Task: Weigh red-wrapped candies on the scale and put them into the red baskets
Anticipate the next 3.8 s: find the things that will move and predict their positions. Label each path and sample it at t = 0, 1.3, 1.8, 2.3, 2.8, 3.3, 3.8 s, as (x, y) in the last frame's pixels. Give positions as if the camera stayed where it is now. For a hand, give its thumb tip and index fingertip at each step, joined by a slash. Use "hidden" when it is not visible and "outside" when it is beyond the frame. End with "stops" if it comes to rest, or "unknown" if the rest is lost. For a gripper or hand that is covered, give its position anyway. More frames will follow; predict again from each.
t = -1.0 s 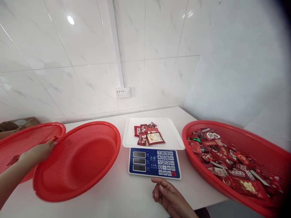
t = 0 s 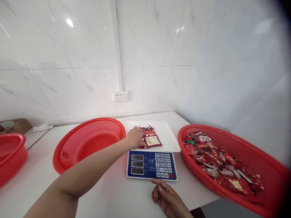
small red candy with white emblem: (142, 143) (113, 149) stops
large dark red and cream packet: (153, 141) (150, 141) (143, 128) (90, 150) stops
red candy with white label: (136, 134) (136, 134) (136, 134) (136, 133) (123, 125) (98, 137) (98, 137)
bunch of red candies: (148, 130) (148, 130) (148, 130) (148, 130) (148, 130) (143, 130) (134, 126)
left hand: (147, 144)/(144, 137) (118, 158)/(124, 153) (136, 184)/(139, 189) (136, 183)/(138, 188) (137, 184)/(140, 188) stops
right hand: (160, 186)/(152, 181) (154, 146)/(148, 136) (146, 127)/(142, 124) (132, 137)/(136, 135) (125, 125)/(127, 114) (138, 133)/(140, 128) (128, 127)/(131, 123)

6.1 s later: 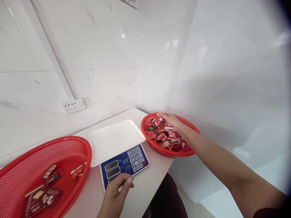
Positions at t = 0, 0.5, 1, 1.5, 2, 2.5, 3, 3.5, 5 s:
red patterned candy packet: hidden (117, 129) (120, 132) (120, 138) stops
dark red candy: hidden hidden hidden hidden (119, 186) (122, 183) (117, 146) stops
red and white Coco candy: hidden (125, 136) (129, 139) (130, 139) (111, 195) (108, 195) (117, 200) (125, 197) (114, 154)
left hand: (132, 179)/(134, 186) (130, 192)/(133, 200) (120, 187)/(123, 191) (119, 189)/(123, 189) (120, 193)/(125, 184) (117, 188)/(121, 179) (128, 206)/(131, 195) (130, 202)/(135, 205) (124, 196)/(126, 207)
right hand: (158, 113)/(158, 116) (114, 125)/(117, 129) (115, 130)/(120, 131) (116, 130)/(117, 128) (119, 188)/(112, 181) (125, 180)/(123, 177) (120, 175)/(116, 170) (126, 193)/(130, 194) (118, 154)/(117, 155)

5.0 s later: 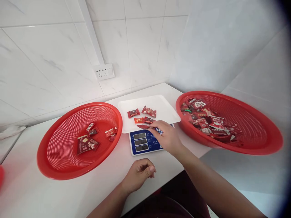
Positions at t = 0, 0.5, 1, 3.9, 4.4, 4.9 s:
smaller red basket: (1, 176) (1, 176) (1, 176) hidden hidden (81, 134)
red and white Coco candy: (145, 127) (137, 123) stops
right hand: (151, 128)/(149, 128) (148, 130)/(146, 126) (169, 126)/(169, 133) (156, 156)/(160, 161) stops

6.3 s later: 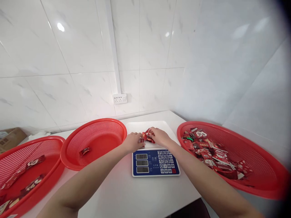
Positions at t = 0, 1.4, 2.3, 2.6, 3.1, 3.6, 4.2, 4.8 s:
red patterned candy packet: (149, 134) (149, 138) (133, 130) hidden hidden hidden hidden hidden
red and white Coco candy: (141, 140) hidden (115, 140) (114, 144) hidden hidden hidden hidden
left hand: (145, 144)/(143, 138) (145, 138)/(145, 134) (118, 133)/(118, 133) (111, 140)/(107, 132) (108, 145)/(110, 144) (134, 143)/(133, 136) (146, 148)/(146, 142) (141, 146)/(142, 141)
right hand: (151, 135)/(149, 132) (151, 142)/(147, 134) (128, 134)/(128, 126) (118, 132)/(122, 122) (165, 136)/(163, 125) unknown

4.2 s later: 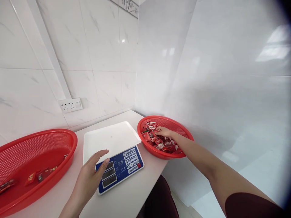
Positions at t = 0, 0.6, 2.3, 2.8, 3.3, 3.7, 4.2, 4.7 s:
long red stick candy: hidden (125, 130) (107, 150) stops
small red and gold candy: hidden (129, 123) (108, 137) stops
red candy with white lettering: hidden (139, 133) (117, 140) stops
white and red floral candy packets: hidden hidden hidden hidden (165, 130) (155, 121) (98, 154) (74, 154)
left hand: (107, 158)/(107, 151) (101, 159)/(102, 152) (97, 160)/(98, 153) (104, 161)/(105, 155) (103, 161)/(104, 155) (105, 161)/(106, 156) (100, 157)/(102, 149) (72, 153)/(73, 148)
right hand: (156, 133)/(157, 133) (130, 130)/(129, 127) (133, 129)/(132, 123) unknown

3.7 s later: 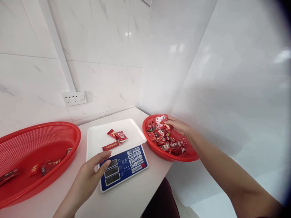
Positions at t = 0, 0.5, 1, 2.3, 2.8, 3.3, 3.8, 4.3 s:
white and red floral candy packets: (162, 120) (103, 152) (77, 150) (73, 151) stops
left hand: (110, 160)/(111, 154) (105, 156)/(107, 147) (75, 149)/(76, 144) (71, 150)/(73, 146) stops
right hand: (163, 123)/(161, 121) (110, 155)/(104, 151) (123, 142)/(120, 136) (112, 140)/(107, 137) (111, 137)/(107, 135) (118, 132)/(114, 130) (120, 134)/(117, 130) (117, 137)/(113, 132)

